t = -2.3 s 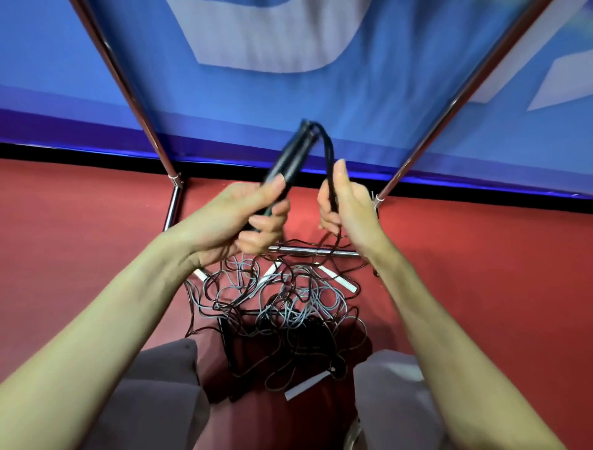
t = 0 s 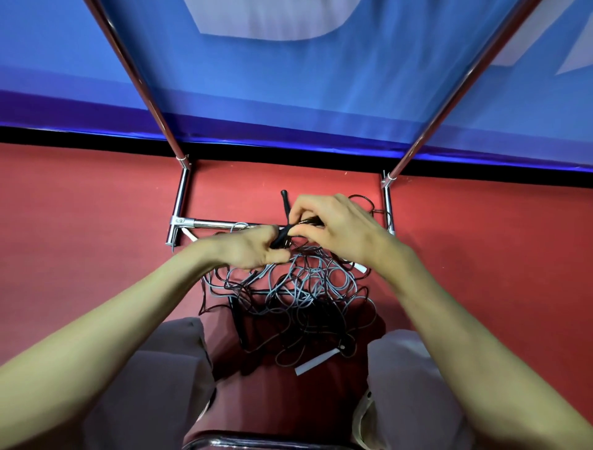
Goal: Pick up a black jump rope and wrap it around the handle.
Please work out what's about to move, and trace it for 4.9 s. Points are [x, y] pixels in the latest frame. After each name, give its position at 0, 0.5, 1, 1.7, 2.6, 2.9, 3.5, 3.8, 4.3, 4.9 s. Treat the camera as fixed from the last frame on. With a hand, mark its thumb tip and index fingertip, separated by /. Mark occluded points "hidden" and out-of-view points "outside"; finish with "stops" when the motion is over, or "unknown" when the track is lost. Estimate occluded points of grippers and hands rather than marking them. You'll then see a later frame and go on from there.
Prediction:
black jump rope: [287, 234] [291, 239] [324, 196] [292, 171] [302, 224] [308, 240] [304, 229] [335, 217] [285, 159] [306, 225]
right hand: [289, 230]/[293, 226] [317, 222]/[324, 231] [329, 205]/[333, 217] [302, 194]/[301, 218] [302, 228]/[306, 229] [304, 232]/[310, 232] [346, 210]/[348, 208] [358, 198]/[356, 194] [300, 194]/[293, 218] [306, 213]/[323, 245]

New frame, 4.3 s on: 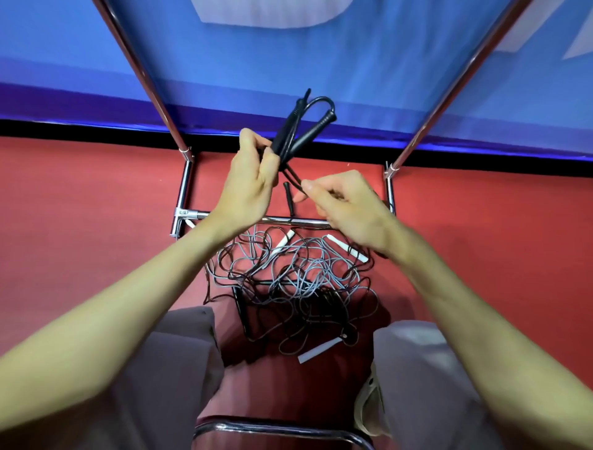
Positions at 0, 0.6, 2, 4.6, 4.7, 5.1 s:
black jump rope: [287, 146] [308, 213] [327, 220] [321, 189] [327, 178] [327, 163]
left hand: [272, 145]/[269, 155] [302, 230]/[299, 210] [297, 226]/[310, 224] unknown
right hand: [302, 181]/[295, 204] [308, 200]/[325, 231] [318, 209]/[332, 234] [314, 177]/[311, 194] [323, 161]/[323, 186] [315, 156]/[331, 196]

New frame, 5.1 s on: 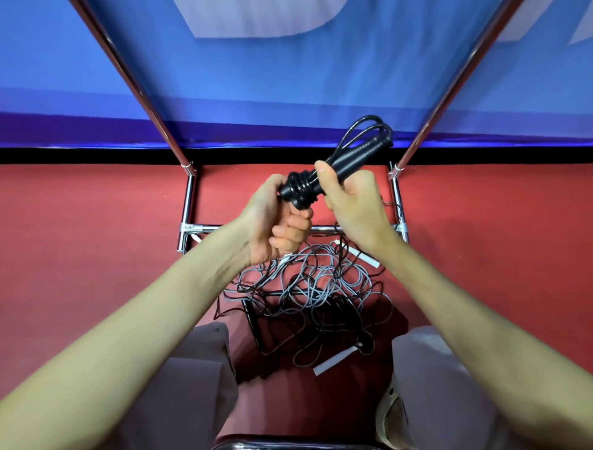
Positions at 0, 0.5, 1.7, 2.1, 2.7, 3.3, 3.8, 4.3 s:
black jump rope: [332, 171] [320, 178] [313, 161] [284, 163] [320, 182] [306, 180] [308, 172] [301, 169]
left hand: [293, 181]/[302, 213] [284, 185]/[301, 216] [285, 147]/[294, 181] [258, 142]/[257, 174] [316, 192]/[294, 184] [307, 198]/[281, 182] [312, 188]/[287, 171] [306, 181]/[282, 173]
right hand: [318, 164]/[337, 204] [303, 170]/[321, 204] [302, 163]/[281, 145] [299, 174]/[287, 204] [315, 174]/[332, 193] [304, 166]/[308, 205] [306, 165]/[305, 198] [308, 164]/[301, 191]

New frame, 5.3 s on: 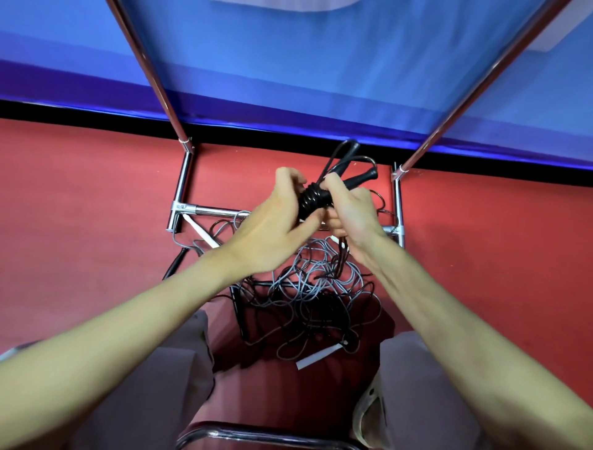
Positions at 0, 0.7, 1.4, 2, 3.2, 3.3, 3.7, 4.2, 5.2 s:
black jump rope: [323, 193] [304, 175] [301, 195] [309, 188] [303, 201] [309, 200] [315, 185] [303, 179] [319, 203]
left hand: [322, 207]/[305, 186] [272, 168]/[293, 197] [275, 174]/[261, 198] [271, 142]/[281, 204] [289, 180]/[268, 200] [294, 181]/[272, 196] [296, 155]/[304, 199] [294, 160]/[275, 197] [305, 209]/[296, 194]
right hand: [321, 186]/[333, 203] [302, 163]/[289, 197] [299, 166]/[284, 218] [300, 170]/[280, 183] [302, 185]/[301, 209] [304, 189]/[307, 206] [311, 163]/[301, 189] [304, 154]/[294, 191] [324, 190]/[312, 216]

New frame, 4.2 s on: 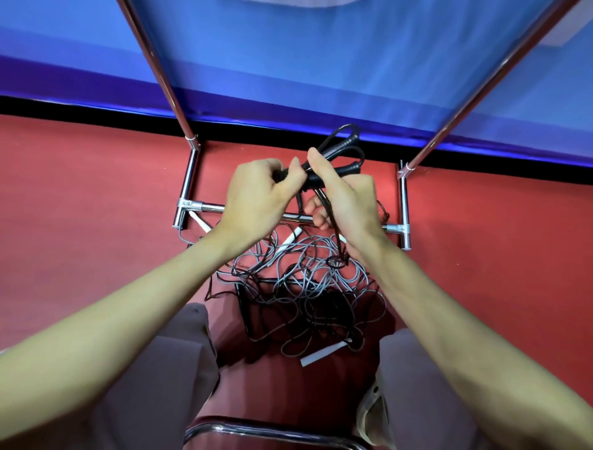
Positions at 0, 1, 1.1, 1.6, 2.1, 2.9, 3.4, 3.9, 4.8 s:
black jump rope: [309, 175] [326, 200] [325, 199] [324, 186] [314, 189] [292, 165] [319, 203] [321, 193] [296, 198]
left hand: [302, 156]/[282, 193] [312, 206]/[302, 191] [311, 210]/[302, 192] [285, 157]/[298, 202] [278, 167]/[291, 195] [282, 145]/[283, 182] [310, 197]/[296, 208] [312, 177]/[299, 196] [252, 171]/[263, 200]
right hand: [311, 150]/[301, 187] [331, 187]/[318, 213] [328, 182]/[319, 209] [324, 166]/[329, 189] [314, 172]/[297, 186] [306, 166]/[298, 212] [337, 168]/[321, 221] [321, 169]/[319, 205] [302, 190]/[294, 226]

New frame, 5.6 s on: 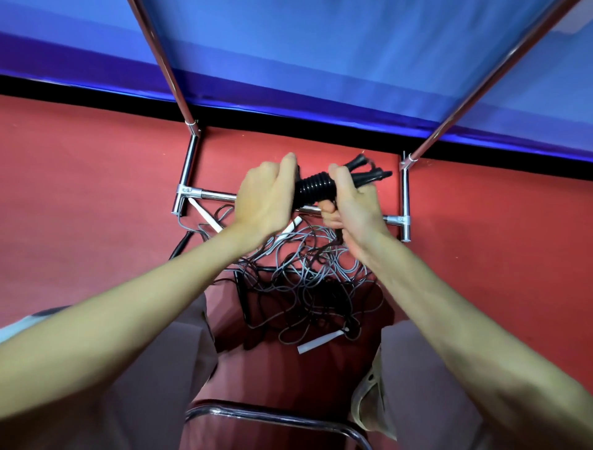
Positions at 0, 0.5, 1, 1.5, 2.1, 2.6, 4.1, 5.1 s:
black jump rope: [324, 186] [312, 184] [309, 198] [305, 184] [310, 182] [313, 157] [331, 134] [313, 150]
left hand: [292, 162]/[289, 190] [265, 160]/[284, 185] [276, 173]/[274, 178] [276, 146]/[271, 191] [284, 155]/[276, 190] [314, 138]/[320, 174] [332, 145]/[312, 128] [316, 120]/[318, 168]
right hand: [325, 169]/[327, 188] [320, 165]/[301, 172] [316, 186]/[314, 204] [312, 166]/[300, 189] [320, 168]/[312, 196] [331, 137]/[327, 182] [340, 110]/[344, 158] [332, 129]/[331, 175]

